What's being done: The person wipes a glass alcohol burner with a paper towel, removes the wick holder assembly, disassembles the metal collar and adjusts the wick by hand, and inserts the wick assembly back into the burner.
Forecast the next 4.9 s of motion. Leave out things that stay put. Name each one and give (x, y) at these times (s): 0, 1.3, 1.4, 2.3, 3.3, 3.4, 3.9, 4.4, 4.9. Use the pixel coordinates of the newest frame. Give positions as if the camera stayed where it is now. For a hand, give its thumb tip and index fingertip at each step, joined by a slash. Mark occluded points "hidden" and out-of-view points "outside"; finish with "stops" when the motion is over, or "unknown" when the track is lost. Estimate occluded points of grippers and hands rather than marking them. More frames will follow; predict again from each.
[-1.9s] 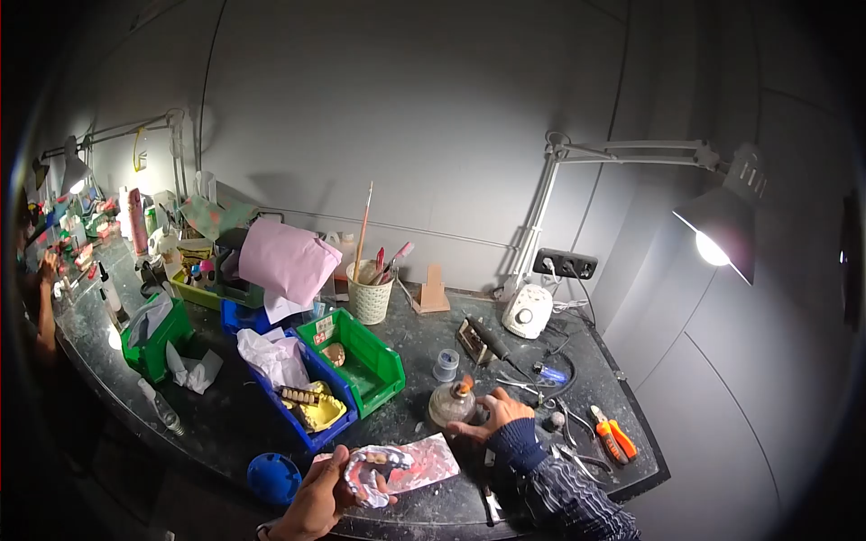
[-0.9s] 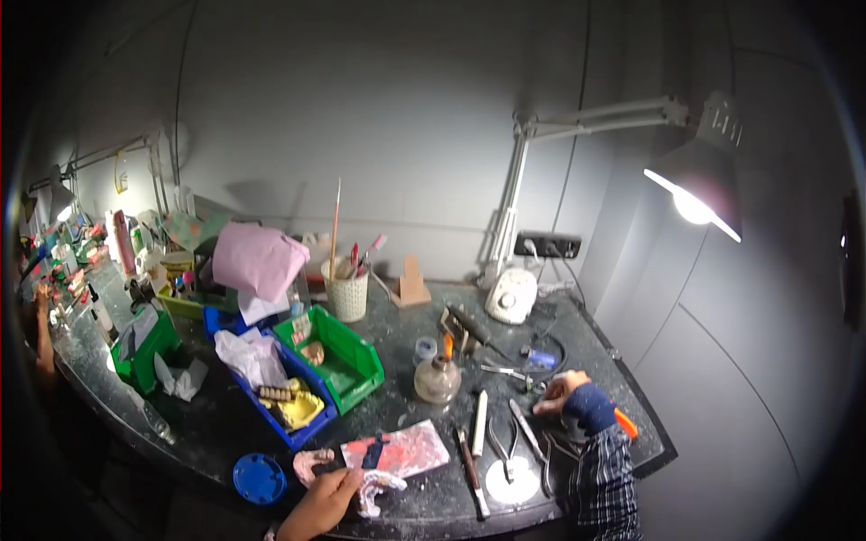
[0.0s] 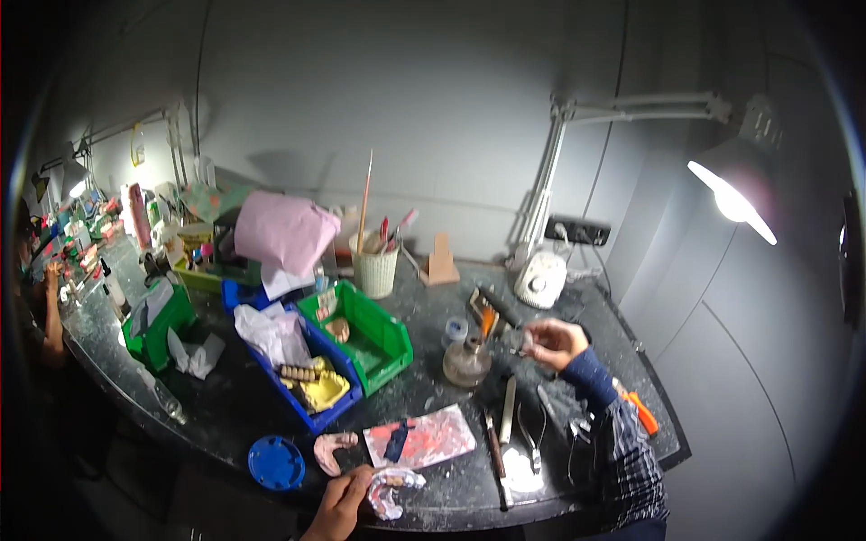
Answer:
round glass alcohol burner: (467, 362) (467, 362) (467, 362) (468, 371) (450, 412) (451, 408) (434, 395) (434, 395) (445, 406)
metal wick holder with wick: (472, 345) (472, 345) (472, 345) (477, 349) (474, 389) (468, 386) (440, 367) (444, 366) (461, 384)
white horseshoe dental model with pink wax: (388, 488) (414, 474) (415, 473) (403, 487) (403, 487) (403, 487) (403, 487) (403, 487) hidden
small grey burner cap: (520, 341) (494, 326) (519, 345) (536, 363) stops
left hand: (364, 488)/(374, 472) (406, 460)/(406, 460) (406, 458)/(402, 461) (449, 411)/(428, 355) (475, 444)/(446, 375) (477, 442)/(443, 375) (467, 425)/(424, 359) (468, 424)/(422, 360) (465, 434)/(428, 371)
right hand: (525, 350)/(525, 331) (498, 338)/(506, 321) (516, 352)/(522, 338) (457, 399)/(486, 349) (456, 421)/(466, 386) (474, 446)/(476, 357) (525, 351)/(531, 355) (547, 322)/(544, 312) (262, 290)/(253, 278)

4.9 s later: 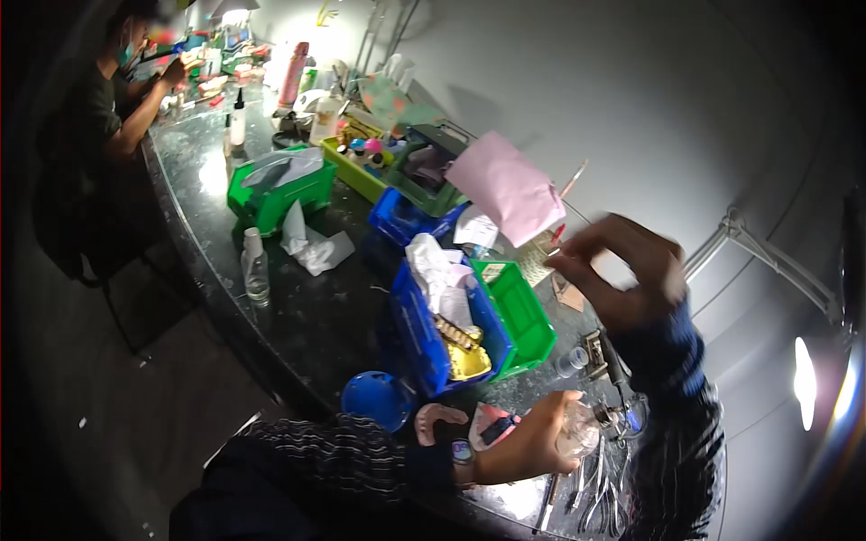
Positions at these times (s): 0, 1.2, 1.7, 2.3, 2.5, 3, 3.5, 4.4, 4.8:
round glass alcohol burner: (578, 429) (572, 448) (571, 441) (571, 435) (572, 440) (572, 446) (570, 433) (571, 453) (570, 436)
metal wick holder with wick: (605, 417) (600, 438) (600, 436) (601, 426) (601, 434) (602, 435) (594, 424) (607, 443) (594, 419)
crumpled white paper towel: (315, 248) (620, 416) (608, 416) (608, 413) (602, 419) (607, 421) (597, 439) (606, 455) (623, 420)
left hand: (574, 458)/(575, 391) (565, 477)/(584, 415) (563, 473)/(580, 410) (563, 467)/(582, 397) (560, 467)/(586, 395) (564, 479)/(587, 409) (564, 464)/(584, 391) (564, 497)/(589, 403) (567, 475)/(578, 384)
right hand: (562, 265)/(570, 250) (613, 443)/(617, 427) (605, 444)/(606, 420) (600, 458)/(600, 418) (581, 452)/(595, 421) (587, 462)/(597, 420) (586, 441)/(593, 414) (585, 463)/(594, 439) (622, 424)/(626, 419)

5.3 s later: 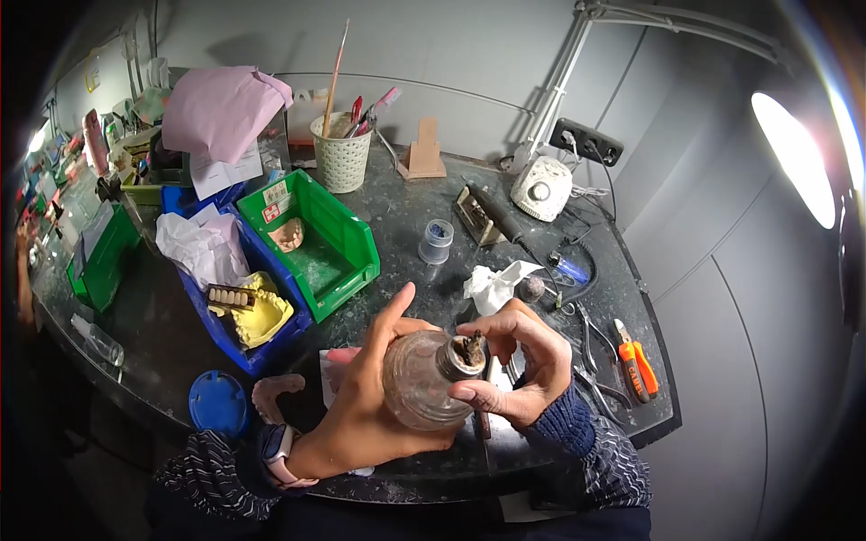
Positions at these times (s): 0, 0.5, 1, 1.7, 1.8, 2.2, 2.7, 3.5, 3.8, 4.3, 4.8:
round glass alcohol burner: (428, 380) (419, 369) (416, 371) (425, 383) (421, 375) (419, 377) (428, 383) (407, 358) (400, 356) stops
metal wick holder with wick: (464, 356) (446, 340) (444, 335) (459, 349) (461, 351) (467, 350) (478, 359) (444, 318) (439, 314) (434, 313) (430, 312)
crumpled white paper towel: (495, 287) (495, 287) (490, 284) (484, 351) (539, 303) (500, 291) (484, 309) stops
left hand: (455, 433)/(411, 284) (455, 418)/(392, 279) (453, 420)/(392, 280) (457, 430)/(403, 289) (454, 428)/(391, 280) (453, 424)/(388, 279) (451, 426)/(398, 287) (447, 408)/(366, 274) (448, 398)/(356, 272) (447, 403)/(353, 267) (418, 384)/(383, 268)
right hand: (442, 396)/(463, 333) (533, 281)/(537, 283) (510, 287)/(499, 279) (488, 379)/(499, 371) (550, 307)/(557, 305) (542, 280)/(533, 260) (444, 409)/(450, 337) (469, 312)/(454, 312) (407, 356)/(422, 291) (461, 291)/(444, 279) (616, 237)/(549, 236)

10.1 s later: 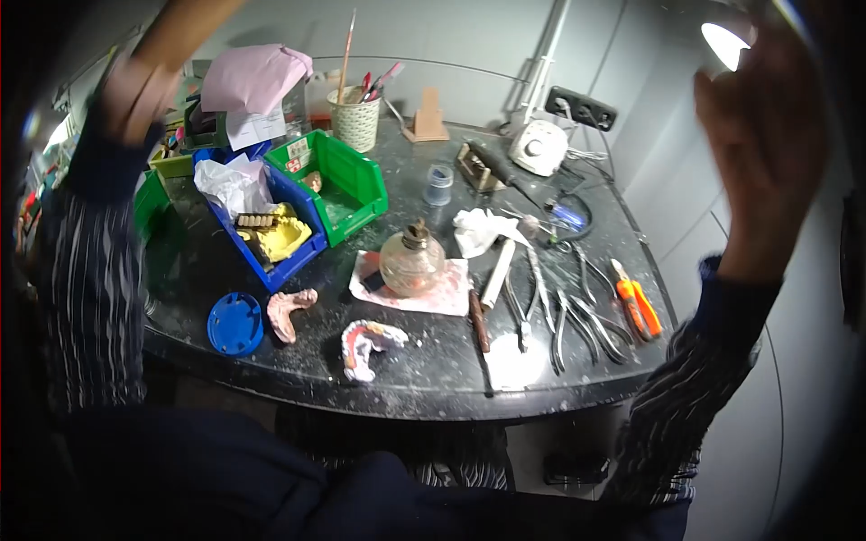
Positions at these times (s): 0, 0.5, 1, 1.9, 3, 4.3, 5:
round glass alcohol burner: (411, 264) (407, 259) (408, 253) (403, 266) (402, 287) (404, 332) (387, 359)
metal wick holder with wick: (417, 235) (418, 239) (416, 244) (420, 256) (427, 270) (445, 321) (438, 361)
left hand: outside (415, 294)/(395, 223) (421, 295)/(390, 219) (425, 327)/(392, 231) (419, 346)/(400, 251) (408, 394)/(415, 285) (371, 435)/(440, 368)
right hand: (722, 79)/(674, 40) (417, 263)/(426, 232) (410, 269)/(435, 219) (395, 284)/(441, 232) (393, 309)/(444, 256) (401, 332)/(429, 307) (428, 373)/(419, 337)

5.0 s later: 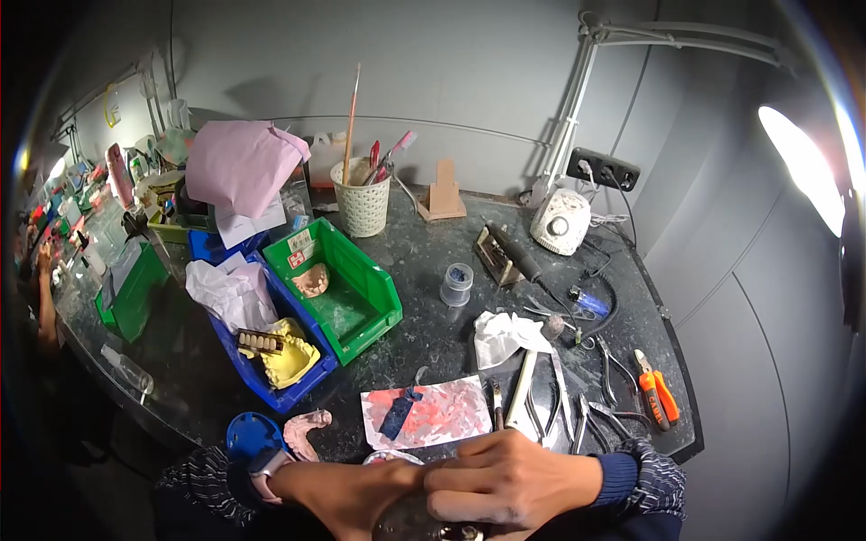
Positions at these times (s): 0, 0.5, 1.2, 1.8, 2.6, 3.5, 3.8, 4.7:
round glass alcohol burner: (413, 522) (413, 475) (413, 390) (424, 380) stops
metal wick holder with wick: (463, 533) (454, 462) (464, 363) (455, 350) (460, 350) (462, 350) (459, 352) (459, 358)
left hand: outside/(463, 524) (401, 524)/(451, 444) (434, 433)/(412, 353) (437, 376)/(430, 353) (427, 365)/(428, 357) (426, 365)/(427, 358) (430, 368)/(430, 354) (433, 368)/(433, 363)
right hand: (452, 538)/(444, 508) (480, 471)/(426, 448) (466, 389)/(451, 355) (451, 381)/(447, 337) (450, 373)/(455, 338) (451, 374)/(458, 338) (451, 378)/(454, 342) (448, 381)/(448, 347)

